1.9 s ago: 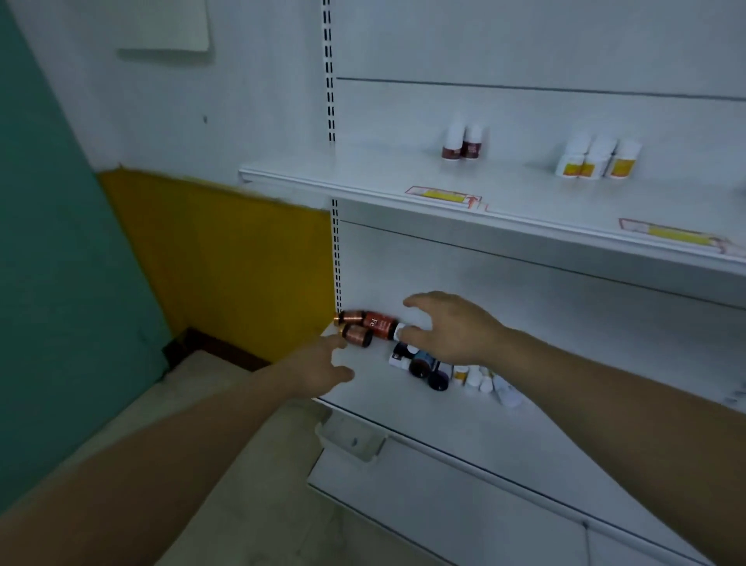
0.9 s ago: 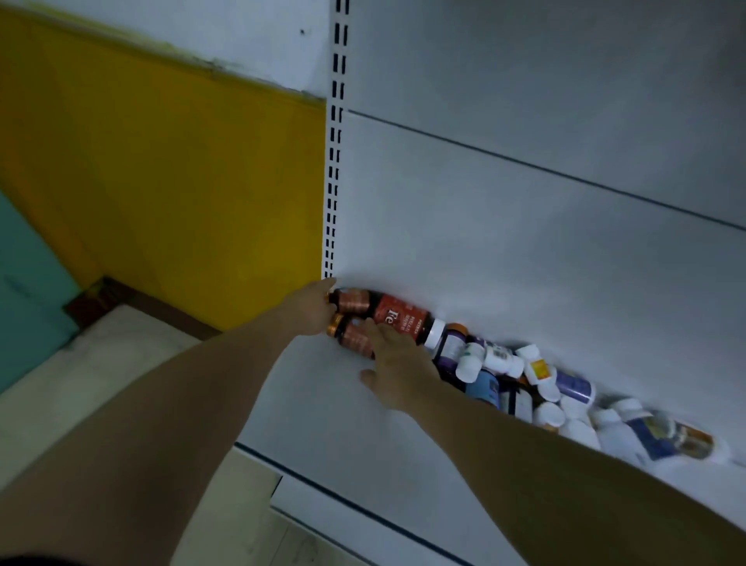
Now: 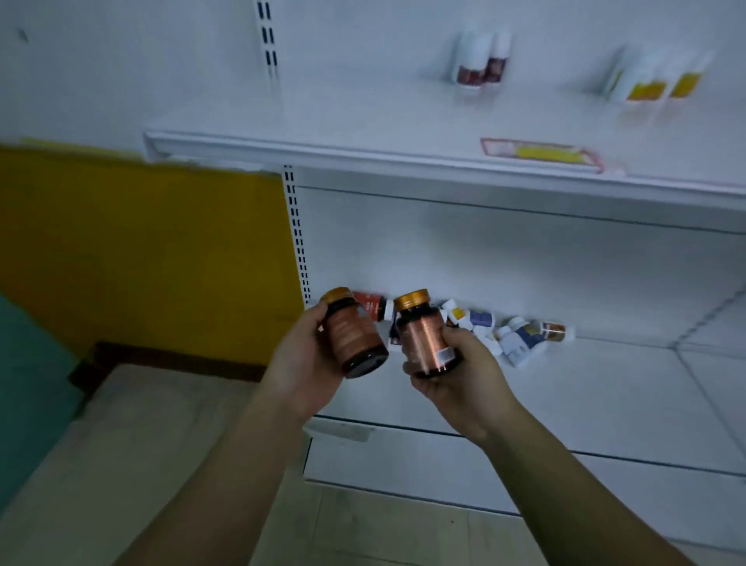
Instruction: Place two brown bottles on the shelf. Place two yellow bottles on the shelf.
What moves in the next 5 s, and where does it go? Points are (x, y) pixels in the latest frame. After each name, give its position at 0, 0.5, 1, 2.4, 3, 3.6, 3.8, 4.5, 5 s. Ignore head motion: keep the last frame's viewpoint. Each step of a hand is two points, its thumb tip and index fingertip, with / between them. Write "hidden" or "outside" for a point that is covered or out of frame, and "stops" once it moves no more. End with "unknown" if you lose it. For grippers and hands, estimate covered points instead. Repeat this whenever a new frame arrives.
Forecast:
brown bottle with gold cap: (353, 334) outside hidden hidden hidden outside outside outside outside
brown bottle with gold cap: (423, 334) outside hidden hidden hidden outside outside outside outside
left hand: (337, 298)/(357, 294) outside unknown
right hand: (435, 331)/(415, 328) outside unknown

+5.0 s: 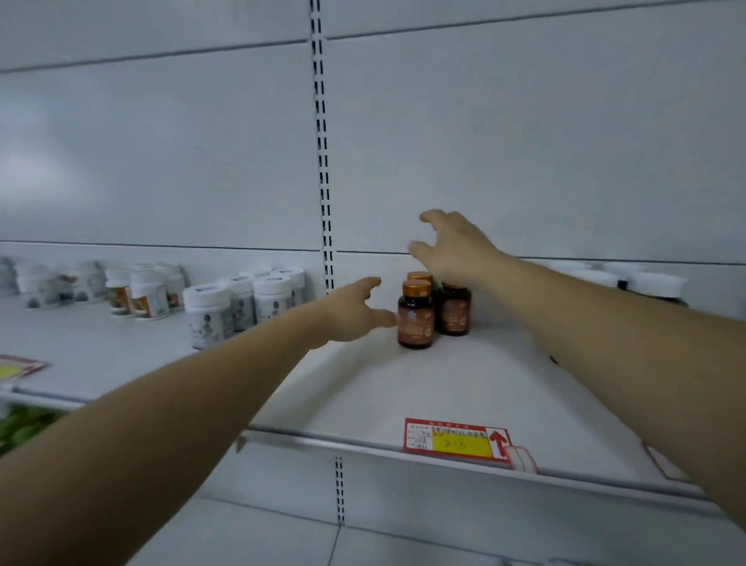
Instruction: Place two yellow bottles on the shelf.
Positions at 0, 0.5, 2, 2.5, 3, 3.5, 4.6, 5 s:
left hand: (400, 317)/(378, 275) outside outside outside outside outside outside outside
right hand: (409, 240)/(422, 212) outside outside outside outside outside outside outside

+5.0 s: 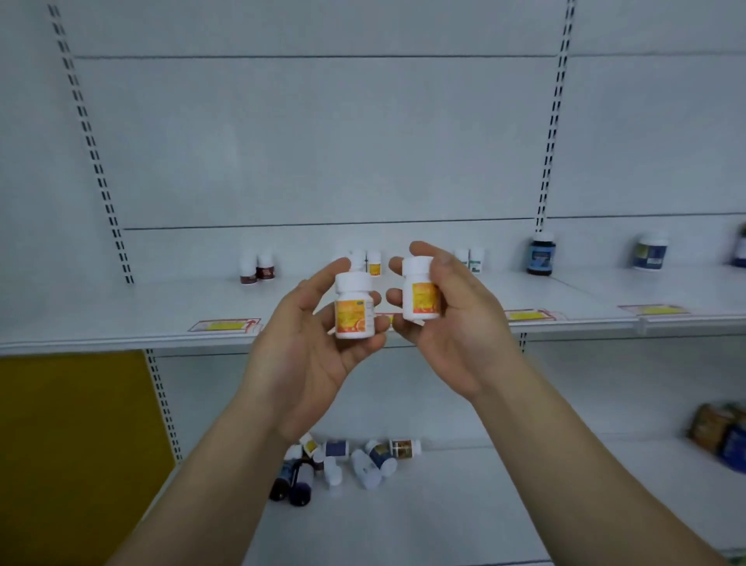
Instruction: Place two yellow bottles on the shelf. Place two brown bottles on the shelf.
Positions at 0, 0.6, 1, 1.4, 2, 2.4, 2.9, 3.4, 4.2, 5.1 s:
white bottle with yellow label: (353, 306) (342, 289) (338, 277) (338, 271) stops
white bottle with yellow label: (421, 287) (395, 275) (376, 275) (374, 269) stops
brown bottle with blue label and white cap: (283, 481) (283, 481) (283, 481) (283, 481) (283, 481) (283, 481) (283, 481) (283, 481) (283, 481) (287, 502)
dark bottle with purple label and gold cap: (302, 482) (302, 482) (302, 482) (302, 482) (302, 482) (302, 482) (302, 482) (302, 482) (302, 482) (330, 496)
left hand: (337, 284)/(360, 264) (347, 298)/(348, 266) (344, 285)/(341, 264) (341, 278)/(341, 259) (343, 277)/(342, 257) (346, 277)/(341, 255) (335, 293)/(328, 268) (297, 493)/(283, 442) (266, 499)/(266, 483) (284, 502)/(273, 493)
right hand: (428, 257)/(407, 250) (390, 265)/(387, 249) (372, 270)/(374, 257) (373, 267)/(377, 254) (373, 266)/(377, 253) (372, 265)/(380, 248) (349, 260)/(358, 247) (278, 386)/(273, 349) (296, 490)/(307, 471) (339, 502)/(329, 493)

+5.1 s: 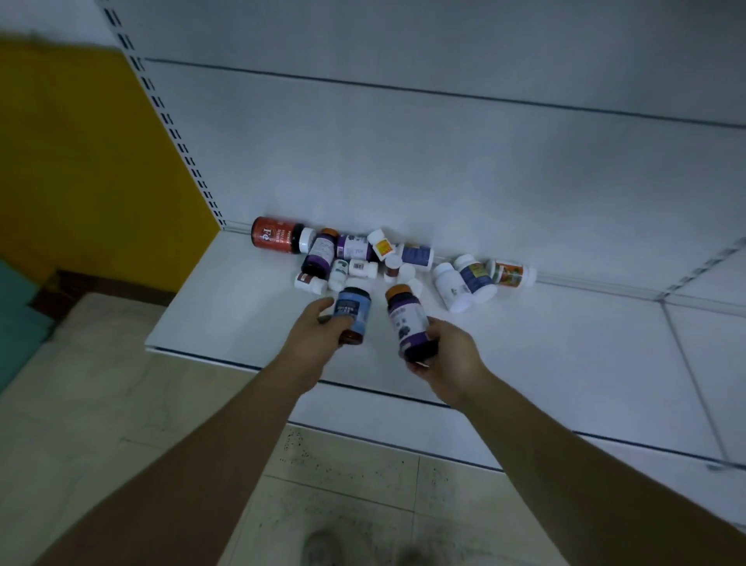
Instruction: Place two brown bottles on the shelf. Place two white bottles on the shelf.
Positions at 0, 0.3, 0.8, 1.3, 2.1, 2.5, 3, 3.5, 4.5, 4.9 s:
brown bottle with blue label and white cap: (351, 314) (402, 309) hidden hidden hidden outside outside outside stops
dark bottle with purple label and gold cap: (410, 323) (516, 330) hidden hidden hidden outside outside hidden hidden outside
left hand: (348, 316)/(334, 299) (418, 346)/(397, 266) unknown
right hand: (423, 335)/(410, 321) (534, 345)/(499, 316) unknown

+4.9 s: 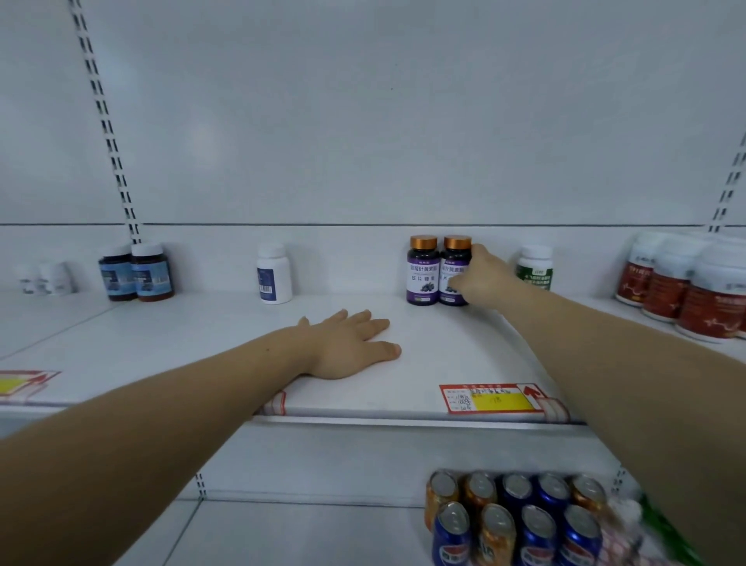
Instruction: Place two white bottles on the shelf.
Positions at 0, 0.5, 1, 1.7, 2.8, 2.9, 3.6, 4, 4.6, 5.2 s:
dark bottle with purple label and gold cap: (456, 271) (440, 295) hidden hidden hidden hidden hidden hidden hidden hidden
left hand: (398, 345)/(387, 318) (327, 325)/(320, 293) outside outside outside outside outside outside outside outside
right hand: (451, 281)/(462, 258) (368, 256)/(387, 217) outside outside outside outside outside outside outside outside

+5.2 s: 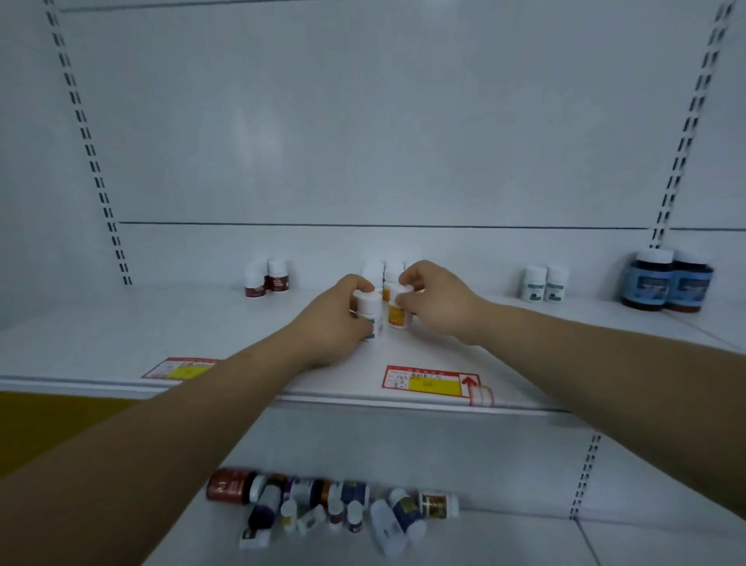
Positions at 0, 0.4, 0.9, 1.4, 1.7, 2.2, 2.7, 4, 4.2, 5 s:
white bottle with green label: (368, 313) (369, 312) (415, 323) (543, 302) (538, 292) (541, 291) hidden hidden hidden hidden
white bottle with maroon label: (254, 538) (254, 538) (254, 538) (254, 538) (254, 538) (254, 538) (254, 538) (254, 538) (254, 538) (289, 556)
white bottle with yellow label: (289, 515) (289, 515) (289, 515) (289, 515) (289, 515) (289, 515) (289, 515) hidden hidden outside
left hand: (375, 323)/(376, 291) (374, 322)/(374, 287) (415, 332)/(422, 296) (544, 310)/(538, 287) (542, 301)/(534, 279) (538, 303)/(519, 274) (482, 365)/(452, 333) (227, 562)/(221, 522) (248, 559)/(247, 509) (279, 564)/(287, 525)
right hand: (394, 291)/(397, 277) (392, 287)/(396, 271) (484, 323)/(495, 315) (585, 332)/(581, 314) (585, 333)/(579, 313) (584, 333)/(579, 313) (501, 301)/(502, 276) (254, 518)/(269, 495) (274, 535)/(275, 508) outside/(320, 557)

